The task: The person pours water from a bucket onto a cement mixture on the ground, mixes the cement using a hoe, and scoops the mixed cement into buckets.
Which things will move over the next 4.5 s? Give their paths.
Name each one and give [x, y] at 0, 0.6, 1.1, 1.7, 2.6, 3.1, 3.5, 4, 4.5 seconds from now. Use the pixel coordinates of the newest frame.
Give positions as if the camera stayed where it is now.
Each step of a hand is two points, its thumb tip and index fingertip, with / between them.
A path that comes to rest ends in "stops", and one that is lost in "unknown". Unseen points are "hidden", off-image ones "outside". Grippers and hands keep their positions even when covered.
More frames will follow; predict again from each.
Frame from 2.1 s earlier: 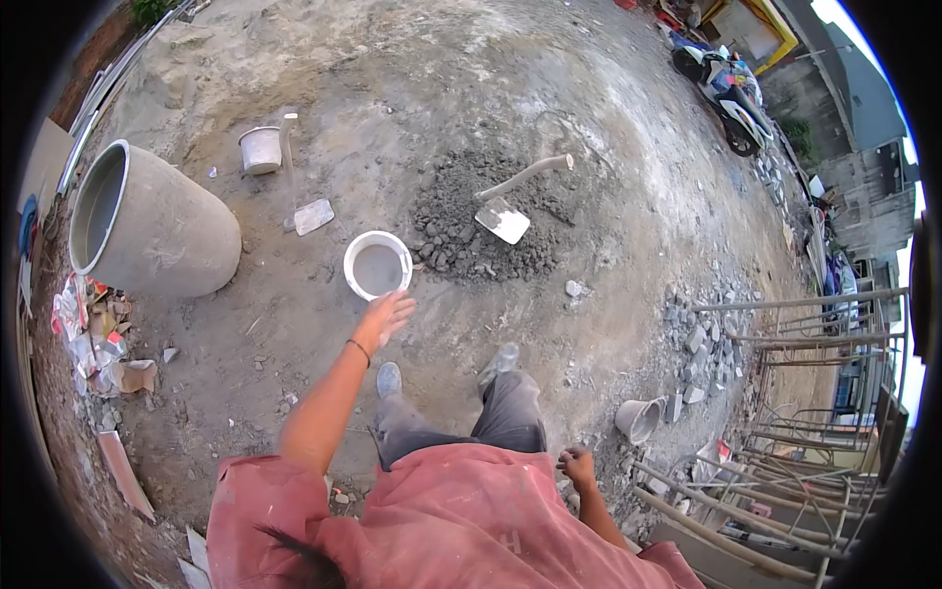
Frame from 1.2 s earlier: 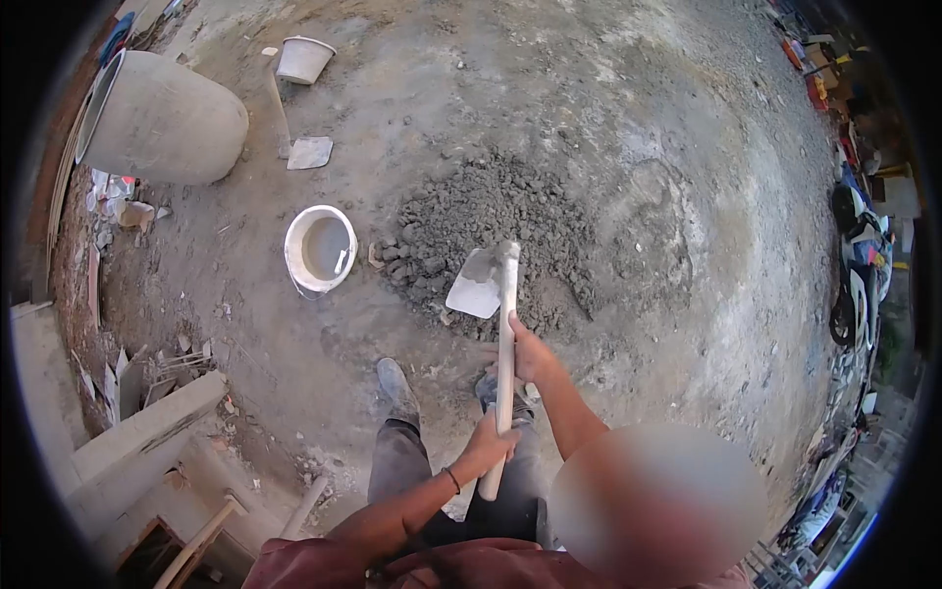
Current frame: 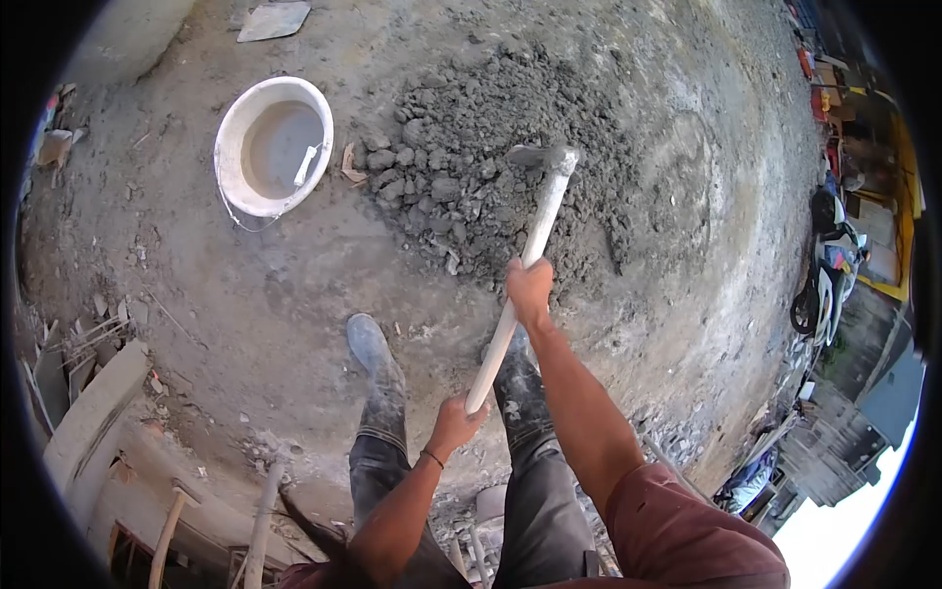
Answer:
hoe with pale wooden handle: [534, 247] [662, 208] [515, 264] [518, 271] [499, 274] [487, 271] stops
white water bucket with wire handle: [274, 149] [274, 149] [274, 149] [274, 145] [425, 179] [471, 133] [501, 136] [536, 153] [567, 139]
left hand: [489, 407]/[481, 400] [523, 369]/[516, 360] [485, 421]/[476, 416] [243, 194]/[256, 197] [349, 206]/[348, 203] [410, 124]/[402, 128] [448, 115]/[434, 119] [499, 127]/[482, 130] [538, 108]/[520, 110]
right hand: [512, 260]/[518, 269] [614, 225]/[612, 231] [497, 277]/[504, 286] [494, 277]/[498, 287] [496, 287]/[503, 291] stops

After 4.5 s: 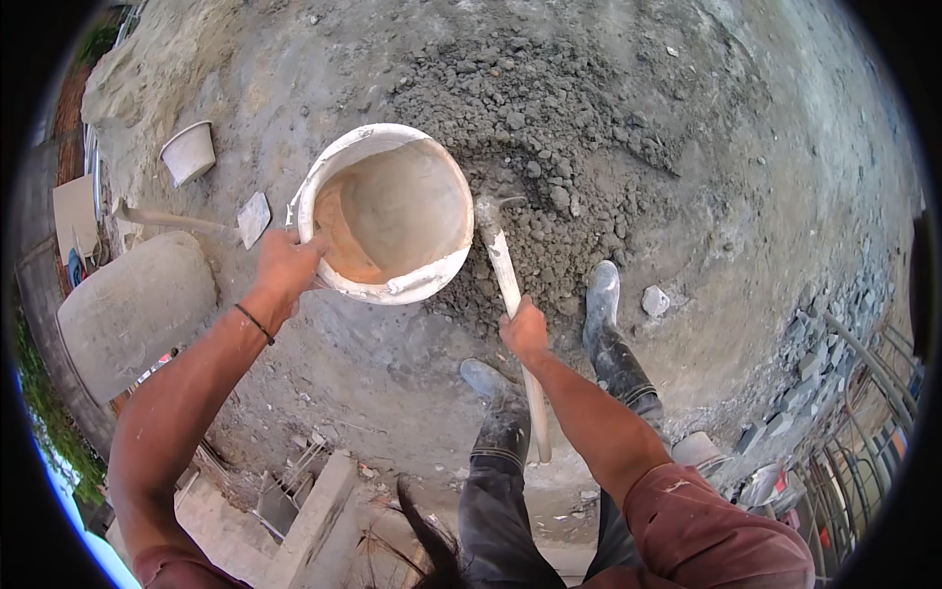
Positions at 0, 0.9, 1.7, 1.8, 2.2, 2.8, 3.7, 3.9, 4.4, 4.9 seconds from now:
hoe with pale wooden handle: [509, 289] [511, 292] [511, 288] [513, 286] [495, 283] [388, 152] [547, 130] [523, 204] [504, 223] [479, 227]
white water bucket with wire handle: [384, 214] [369, 163] [305, 271] [315, 288] [331, 314] stops
left hand: [324, 245]/[326, 249] [297, 203]/[287, 156] [304, 321]/[310, 317] [318, 329]/[325, 323] [354, 364]/[382, 358] [486, 365]/[480, 348] [567, 390]/[557, 378] [508, 384]/[498, 375] [504, 421]/[496, 417] [521, 406]/[517, 404]
right hand: [504, 317]/[520, 310] [506, 319]/[520, 311] [503, 314]/[517, 309] [503, 314]/[516, 310] [485, 298]/[491, 302] [347, 138]/[367, 136] [524, 164]/[539, 164] [524, 179]/[536, 183] [459, 272]/[482, 269] [466, 256]/[483, 248]

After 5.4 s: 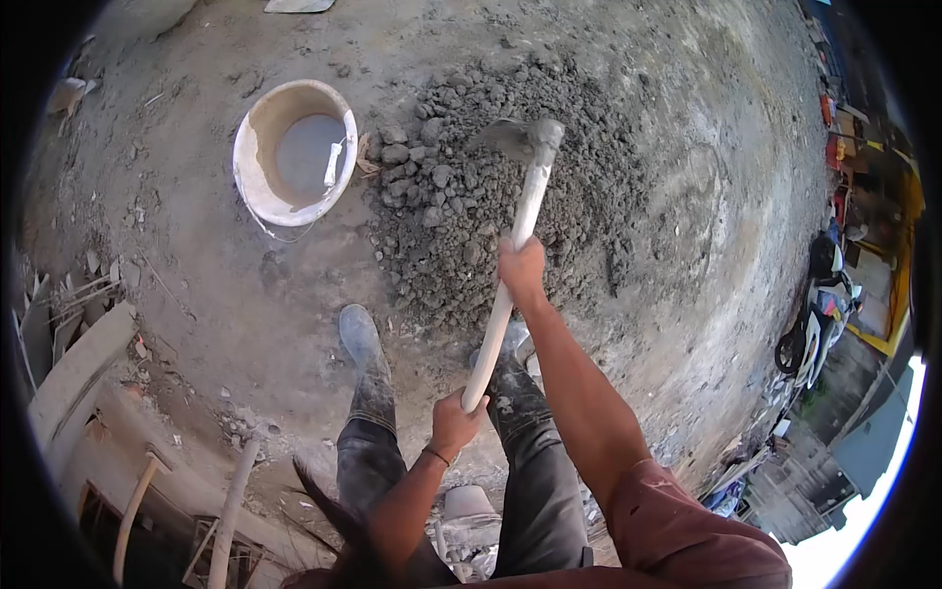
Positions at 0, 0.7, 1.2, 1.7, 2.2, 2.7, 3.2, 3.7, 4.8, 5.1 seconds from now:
hoe with pale wooden handle: [523, 233] [551, 265] [525, 279] [595, 161] [546, 259] [650, 329] [601, 229] [567, 191] [597, 208] [601, 214]
left hand: [490, 400]/[479, 396] [475, 406]/[460, 401] [467, 428]/[457, 422] [545, 320]/[527, 314] [488, 441]/[475, 437] [489, 528]/[481, 519] [571, 416]/[551, 417] [564, 350]/[550, 354] [633, 358]/[608, 370] [628, 368]/[605, 388]
right hand: [507, 242]/[516, 244] [533, 260]/[536, 268] [511, 278]/[522, 283] [591, 123]/[594, 131] [524, 267]/[536, 270] [613, 356]/[623, 352] [583, 233]/[593, 237] [548, 181]/[551, 186] [571, 201]/[573, 213] [580, 217]/[576, 239]

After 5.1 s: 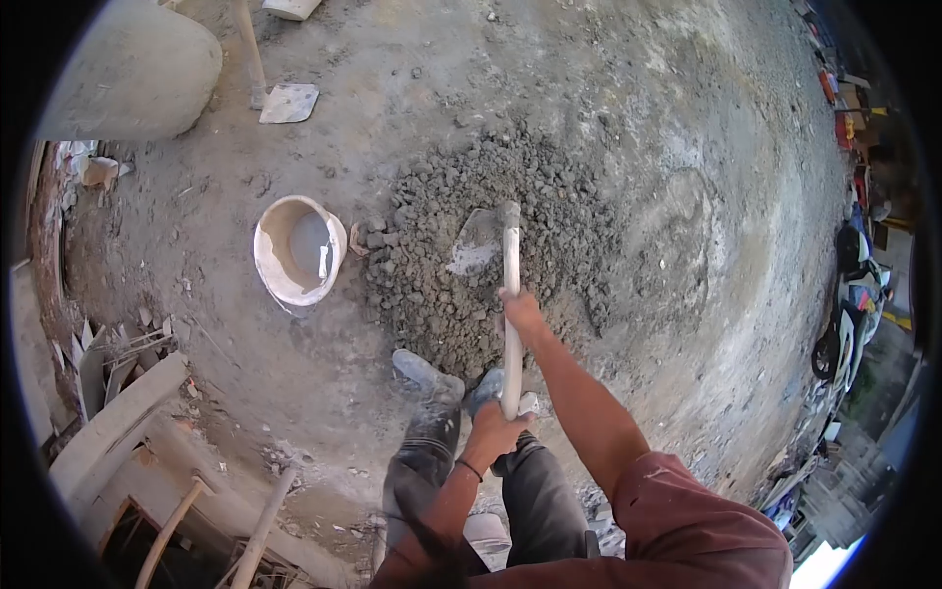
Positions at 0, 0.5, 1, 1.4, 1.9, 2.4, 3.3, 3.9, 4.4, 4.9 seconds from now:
hoe with pale wooden handle: [512, 287] [499, 277] [481, 183] [451, 220] [506, 304] [611, 354] [515, 175] [533, 325] [606, 341] [488, 249]
left hand: [532, 416]/[513, 431] [531, 416]/[517, 425] [571, 337]/[558, 332] [556, 302]/[553, 317] [590, 454]/[578, 450] [524, 475]/[517, 472] [546, 265]/[532, 265] [552, 486]/[537, 483] [537, 493]/[530, 488] [575, 388]/[570, 392]
right hand: [502, 289]/[503, 307] [492, 291]/[497, 304] [468, 195]/[478, 199] [450, 217]/[462, 209] [508, 310]/[516, 308] [523, 418]/[529, 414] [508, 151]/[511, 160] [519, 321]/[524, 321] [527, 415]/[537, 405] [480, 279]/[489, 271]

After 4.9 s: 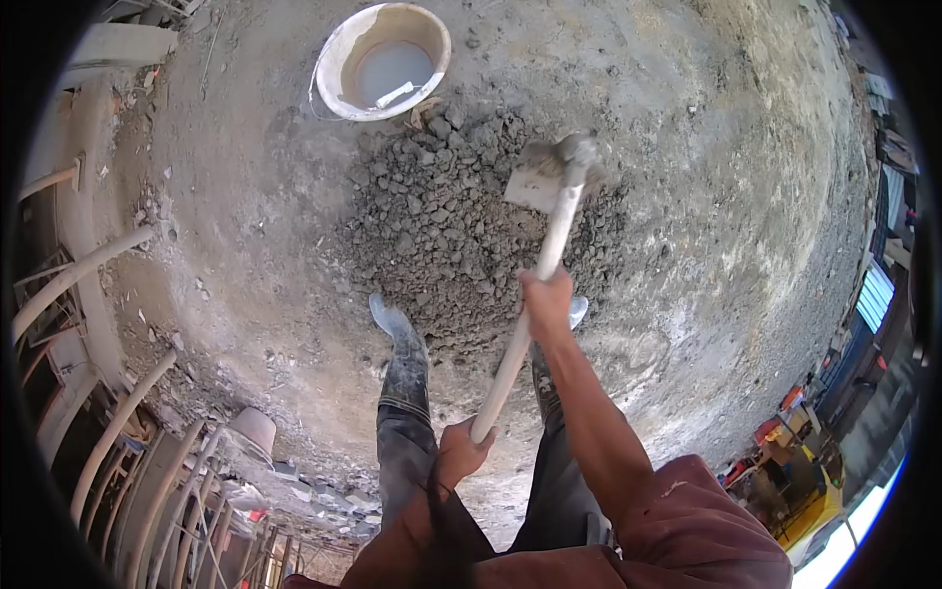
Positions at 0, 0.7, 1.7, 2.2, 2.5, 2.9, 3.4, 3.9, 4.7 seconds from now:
hoe with pale wooden handle: [551, 256] [543, 265] [517, 199] [552, 168] [495, 268] [539, 253] [618, 255] [575, 258] [498, 229]
left hand: [494, 425]/[482, 422] [492, 435]/[482, 430] [507, 355]/[495, 348] [500, 330]/[490, 317] [501, 425]/[496, 417] [508, 410]/[499, 404] [507, 427]/[499, 418] [510, 436]/[503, 425] [483, 417]/[475, 404]
right hand: [523, 271]/[531, 271] [515, 284]/[526, 283] [504, 183]/[514, 187] [526, 152]/[540, 157] [475, 291]/[493, 286] [520, 248]/[531, 257] [556, 284]/[569, 279] [529, 293]/[542, 294] [463, 256]/[472, 259]

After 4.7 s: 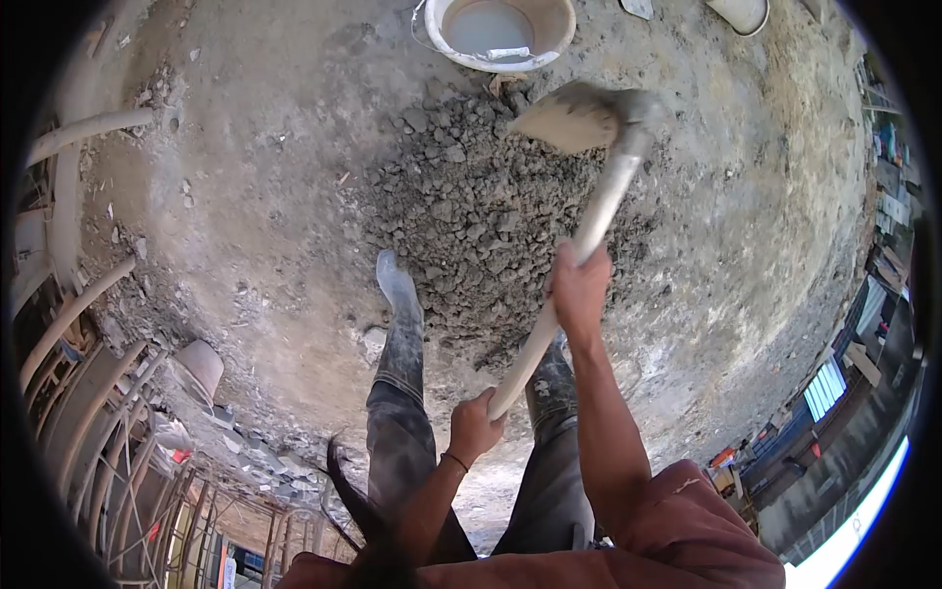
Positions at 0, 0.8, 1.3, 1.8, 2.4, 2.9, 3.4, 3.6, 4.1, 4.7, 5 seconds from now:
hoe with pale wooden handle: [593, 225] [604, 124] [611, 243] [546, 366] [514, 319] [511, 311] [521, 295] [537, 259] [595, 218] [666, 363] [696, 403]
white water bucket with wire handle: [499, 24] [499, 24] [499, 24] [499, 24] [499, 24] [499, 24] [499, 24] [499, 24] [523, 20] [620, 128] [625, 240]
left hand: [506, 412]/[500, 396] [583, 247]/[561, 240] [626, 410]/[599, 399] [361, 408]/[353, 405] [401, 446]/[390, 443] [419, 442]/[409, 433] [461, 427]/[431, 421] [517, 390]/[475, 399] [648, 301]/[623, 327] [742, 374]/[733, 376] [722, 398]/[719, 396]
right hand: [564, 241]/[568, 247] [599, 97]/[595, 105] [587, 212]/[590, 222] [495, 382]/[504, 378] [494, 317]/[496, 320] [493, 308]/[495, 313] [576, 233]/[574, 239] [544, 87]/[535, 122] [545, 68]/[553, 58] [630, 71]/[550, 38] [599, 244]/[519, 251]

